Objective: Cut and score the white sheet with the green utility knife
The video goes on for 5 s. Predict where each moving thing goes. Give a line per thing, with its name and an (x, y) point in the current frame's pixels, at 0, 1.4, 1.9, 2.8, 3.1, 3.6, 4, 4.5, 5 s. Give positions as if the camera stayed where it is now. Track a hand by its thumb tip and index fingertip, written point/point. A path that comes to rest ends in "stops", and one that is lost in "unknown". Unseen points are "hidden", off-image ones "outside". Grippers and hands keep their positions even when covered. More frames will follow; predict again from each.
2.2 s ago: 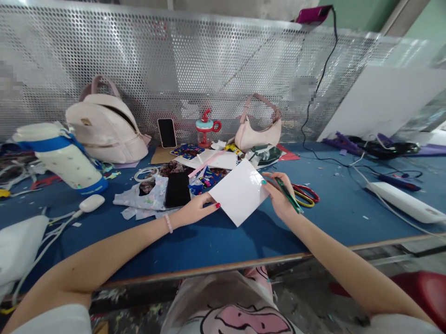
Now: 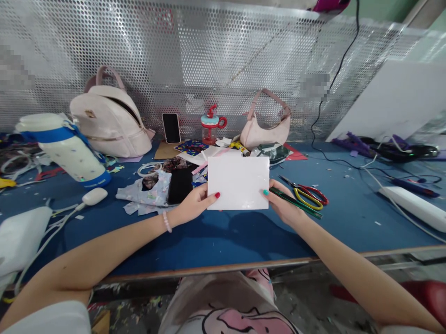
white rectangular sheet: (238, 183) (235, 194) (233, 192) (235, 213) (235, 213) (238, 218) stops
green utility knife: (294, 201) (295, 201) (296, 205) (295, 211) (280, 213) (272, 220) (270, 222) stops
left hand: (222, 195)/(223, 192) (217, 190)/(210, 170) (216, 192)/(208, 170) (216, 205)/(213, 185) (229, 233)/(230, 204) (224, 240)/(236, 210) stops
right hand: (262, 192)/(267, 195) (262, 192)/(267, 198) (265, 192)/(263, 195) (259, 202)/(257, 206) (254, 221)/(258, 219) (247, 225)/(250, 228) (245, 228)/(246, 232) stops

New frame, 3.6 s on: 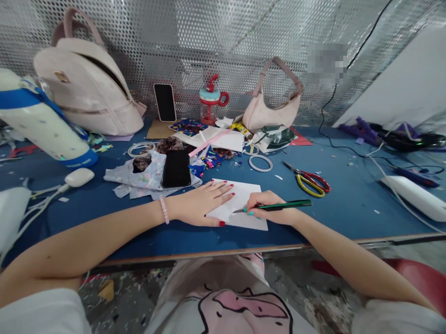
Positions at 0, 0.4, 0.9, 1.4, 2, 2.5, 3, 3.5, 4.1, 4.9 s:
green utility knife: (275, 207) (272, 209) (272, 210) (273, 212) (276, 215) (287, 218) (294, 218) (295, 217) (275, 216) (274, 218)
right hand: (247, 211)/(250, 214) (245, 214)/(246, 218) (245, 216)/(245, 219) (244, 215)/(246, 220) (248, 217)/(253, 223) (256, 220)/(261, 226) (261, 220)/(269, 228) (262, 219)/(272, 227) (247, 216)/(248, 221) (244, 217)/(247, 223)

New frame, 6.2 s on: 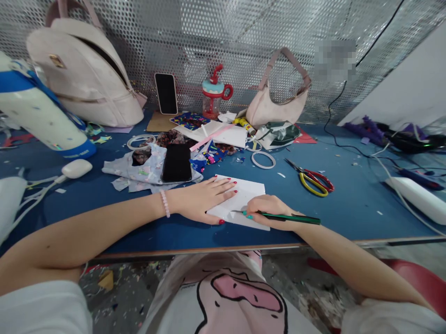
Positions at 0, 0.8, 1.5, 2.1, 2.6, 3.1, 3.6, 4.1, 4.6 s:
green utility knife: (279, 216) (278, 217) (288, 218) (302, 216) (308, 210) (286, 217) (308, 184) (283, 180) (301, 178)
right hand: (250, 215)/(250, 221) (247, 216)/(250, 221) (256, 216)/(263, 223) (266, 216)/(276, 224) (268, 207)/(273, 214) (255, 221)/(254, 218) (279, 167)/(272, 170) (262, 177)/(259, 169) (274, 180)/(281, 160)

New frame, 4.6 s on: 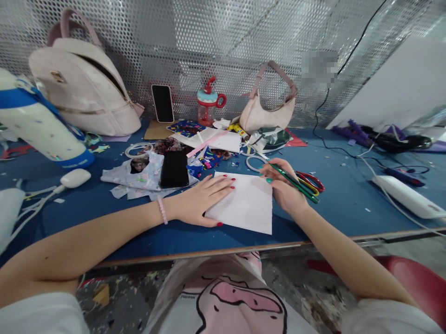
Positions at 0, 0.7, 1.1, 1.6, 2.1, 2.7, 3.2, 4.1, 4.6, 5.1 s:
white rectangular sheet: (241, 200) (242, 201) (242, 201) (242, 201) (242, 201) (242, 203) (241, 200) (235, 193) stops
green utility knife: (290, 180) (294, 179) (295, 179) (296, 180) (296, 179) (297, 181) (297, 179) (254, 218) stops
left hand: (220, 225)/(233, 190) (219, 227)/(233, 190) (219, 226)/(234, 190) (218, 226)/(234, 192) (218, 225)/(234, 193) (217, 226)/(234, 195) (223, 215)/(231, 177) (220, 190)/(213, 161) stops
right hand: (266, 182)/(271, 164) (271, 188)/(274, 167) (271, 187)/(276, 167) (271, 187)/(274, 167) (272, 187)/(275, 168) (271, 187)/(276, 167) (271, 186)/(275, 167) (243, 207)/(234, 208) (242, 207)/(232, 204) (244, 206)/(233, 203)

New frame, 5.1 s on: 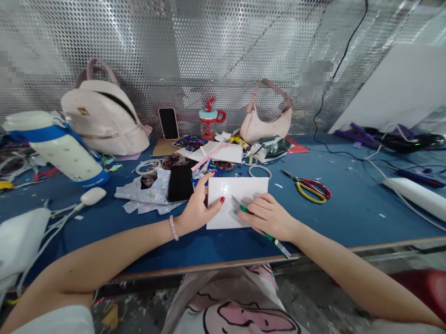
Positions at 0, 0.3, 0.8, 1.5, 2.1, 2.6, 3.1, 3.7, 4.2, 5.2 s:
white rectangular sheet: (238, 202) (238, 200) (240, 194) (242, 188) (243, 187) (243, 187) (243, 187) (243, 187) (243, 187) (245, 190)
left hand: (223, 200)/(215, 175) (223, 200)/(214, 175) (223, 196)/(211, 183) (229, 202)/(222, 185) (229, 204)/(226, 191) (229, 204)/(226, 191) (230, 203)/(226, 191) (230, 203)/(227, 190) (229, 202)/(227, 190) (231, 206)/(227, 193)

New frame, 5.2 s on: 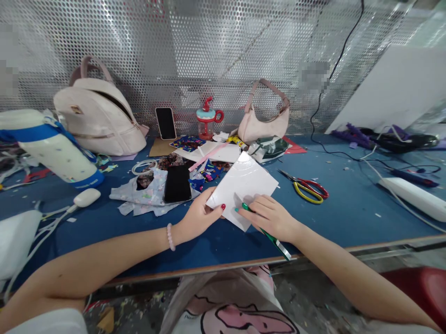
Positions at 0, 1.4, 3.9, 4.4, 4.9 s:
white rectangular sheet: (242, 191) (239, 196) (229, 214) stops
green utility knife: (263, 227) (282, 230) (266, 217) (256, 215) (260, 218)
left hand: (229, 207)/(225, 194) (223, 196)/(216, 178) unknown
right hand: (248, 216)/(238, 211) (263, 213)/(251, 209) (248, 205)/(239, 200) (244, 212)/(235, 198) (245, 214)/(236, 203)

